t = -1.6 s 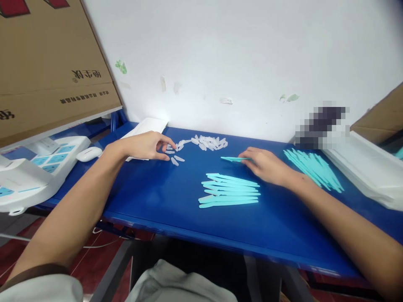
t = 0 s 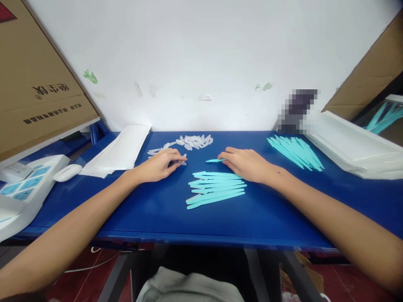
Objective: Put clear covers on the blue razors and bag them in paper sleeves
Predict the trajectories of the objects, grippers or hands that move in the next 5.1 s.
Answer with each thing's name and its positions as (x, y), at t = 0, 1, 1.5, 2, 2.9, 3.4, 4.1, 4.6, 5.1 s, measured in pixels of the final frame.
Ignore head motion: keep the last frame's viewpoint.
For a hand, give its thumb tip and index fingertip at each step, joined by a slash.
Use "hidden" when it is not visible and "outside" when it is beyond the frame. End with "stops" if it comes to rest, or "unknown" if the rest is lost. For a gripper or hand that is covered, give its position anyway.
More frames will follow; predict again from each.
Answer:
pair of blue razors: (220, 160) (220, 161) (219, 160) (218, 158) (226, 151) (224, 152) (224, 154) (223, 151) (222, 154)
pair of clear razor covers: (183, 160) (183, 163) (181, 163) (184, 164) (187, 162) (188, 164) stops
left hand: (182, 164)/(189, 162) (184, 165)/(186, 165) (183, 167)/(186, 165) (188, 167)/(190, 161) stops
right hand: (223, 162)/(219, 160) (223, 162)/(219, 160) (224, 162)/(219, 161) (222, 160)/(216, 158) (222, 150)/(220, 145) (221, 152)/(220, 144) (220, 157)/(217, 148) (225, 154)/(217, 148) (225, 158)/(215, 153)

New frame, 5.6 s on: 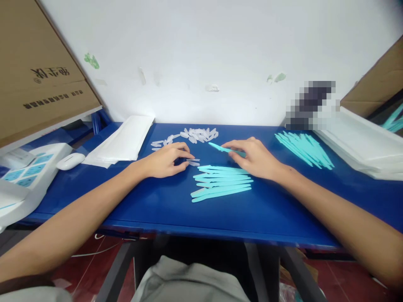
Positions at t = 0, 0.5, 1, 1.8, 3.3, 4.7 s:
pair of blue razors: (227, 150) (225, 148) (213, 155) (211, 158) (212, 157) (222, 152)
pair of clear razor covers: (194, 162) (196, 157) (198, 159) (200, 159) (206, 157) (215, 149)
left hand: (191, 165)/(199, 161) (194, 158)/(197, 158) (196, 161)/(200, 160) (197, 161)/(201, 159) (203, 154)/(193, 167) (148, 143)/(152, 143)
right hand: (231, 153)/(220, 149) (233, 151)/(224, 148) (229, 158)/(213, 156) (223, 161)/(210, 160) (217, 162)/(209, 157) (224, 172)/(221, 171)

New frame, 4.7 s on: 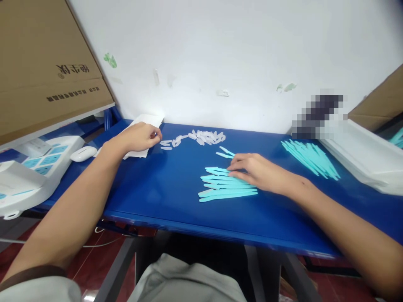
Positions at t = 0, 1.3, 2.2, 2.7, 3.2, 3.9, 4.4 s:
pair of blue razors: (227, 173) (228, 169) (233, 163) (235, 161) (230, 161) (233, 164) (229, 162)
pair of clear razor covers: (166, 146) (166, 146) (187, 152) (168, 144) (193, 159) (206, 163) (207, 163)
left hand: (158, 141)/(161, 142) (161, 151)/(161, 147) (183, 154)/(183, 155) (163, 147)/(163, 148) (190, 160)/(190, 161) (204, 164)/(207, 164) (205, 164)/(208, 164)
right hand: (230, 174)/(227, 174) (235, 172)/(232, 173) (240, 169)/(232, 164) (241, 162)/(233, 156) (238, 162)/(229, 160) (234, 167)/(230, 163) (235, 162)/(231, 162)

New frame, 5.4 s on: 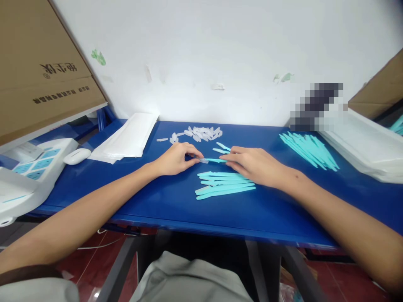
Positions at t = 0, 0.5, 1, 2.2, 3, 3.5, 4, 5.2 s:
pair of blue razors: (219, 160) (217, 161) (214, 163) (236, 147) (233, 148) (233, 148) (233, 148) hidden
pair of clear razor covers: (204, 160) (206, 160) (208, 163) (223, 144) (223, 143) (223, 143) (223, 143) hidden
pair of blue razors: (225, 176) (225, 176) (225, 176) (225, 176) (225, 176) (225, 176) (225, 177) (226, 157)
pair of clear razor covers: (174, 139) (174, 139) (174, 139) (174, 139) (179, 146) (190, 154) (192, 155) (194, 155)
left hand: (201, 161)/(205, 160) (202, 161)/(205, 160) (206, 165)/(207, 162) (158, 136)/(159, 136) (175, 146)/(183, 145) (190, 156)/(192, 155) (192, 156)/(195, 155) (194, 157)/(195, 157)
right hand: (228, 163)/(220, 159) (230, 164)/(216, 160) (228, 165)/(213, 163) (239, 149)/(233, 147) (227, 173)/(229, 176) (222, 176)/(229, 178) (225, 181)/(226, 178) (230, 161)/(230, 162)

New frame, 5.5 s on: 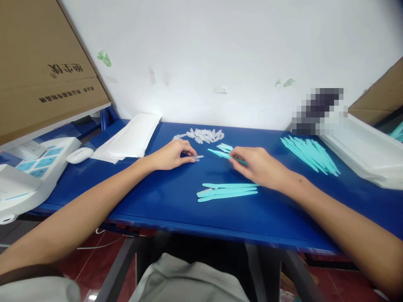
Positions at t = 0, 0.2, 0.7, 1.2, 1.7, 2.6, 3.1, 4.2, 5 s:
pair of blue razors: (227, 156) (227, 158) (227, 163) (226, 161) (226, 160) (222, 166) (225, 162) (239, 147) (236, 150)
pair of clear razor covers: (198, 157) (199, 158) (203, 161) (204, 161) (204, 161) (208, 165) (211, 159) (226, 143) (225, 145)
left hand: (198, 161)/(198, 158) (197, 160)/(198, 159) (199, 163)/(199, 163) (202, 165)/(205, 166) (202, 165)/(205, 163) (206, 167)/(209, 163) (208, 159)/(209, 159) (193, 149)/(197, 149) (171, 131)/(171, 136)
right hand: (232, 161)/(231, 163) (231, 162)/(229, 163) (231, 164)/(230, 165) (230, 163)/(228, 165) (231, 163)/(229, 163) (227, 168)/(219, 165) (225, 166)/(217, 162) (239, 150)/(232, 146) (226, 175)/(226, 172)

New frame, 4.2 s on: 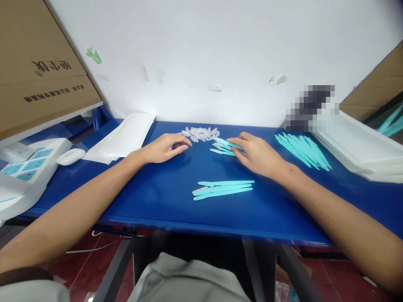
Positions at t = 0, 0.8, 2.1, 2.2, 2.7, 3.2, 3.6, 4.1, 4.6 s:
pair of blue razors: (222, 188) (222, 188) (224, 173) (224, 173) (223, 171) (223, 169) stops
clear razor cover: hidden (171, 140) (171, 140) (171, 140) (180, 150) (180, 152) (180, 152) (188, 152) (196, 154)
clear razor cover: hidden (176, 141) (176, 141) (176, 141) (176, 141) (178, 144) (175, 148) (182, 155) (190, 160)
left hand: (188, 148)/(192, 148) (165, 130)/(166, 135) (165, 140)/(173, 136) (166, 141)/(172, 138) (175, 153)/(177, 154) (179, 146)/(178, 141) (170, 150)/(177, 152) (181, 158)/(187, 159) (191, 162)/(195, 163)
right hand: (233, 148)/(226, 144) (220, 173)/(220, 170) (225, 171)/(222, 175) (224, 172)/(223, 176) (224, 169)/(229, 173) (225, 171)/(225, 171) (226, 164)/(229, 166) stops

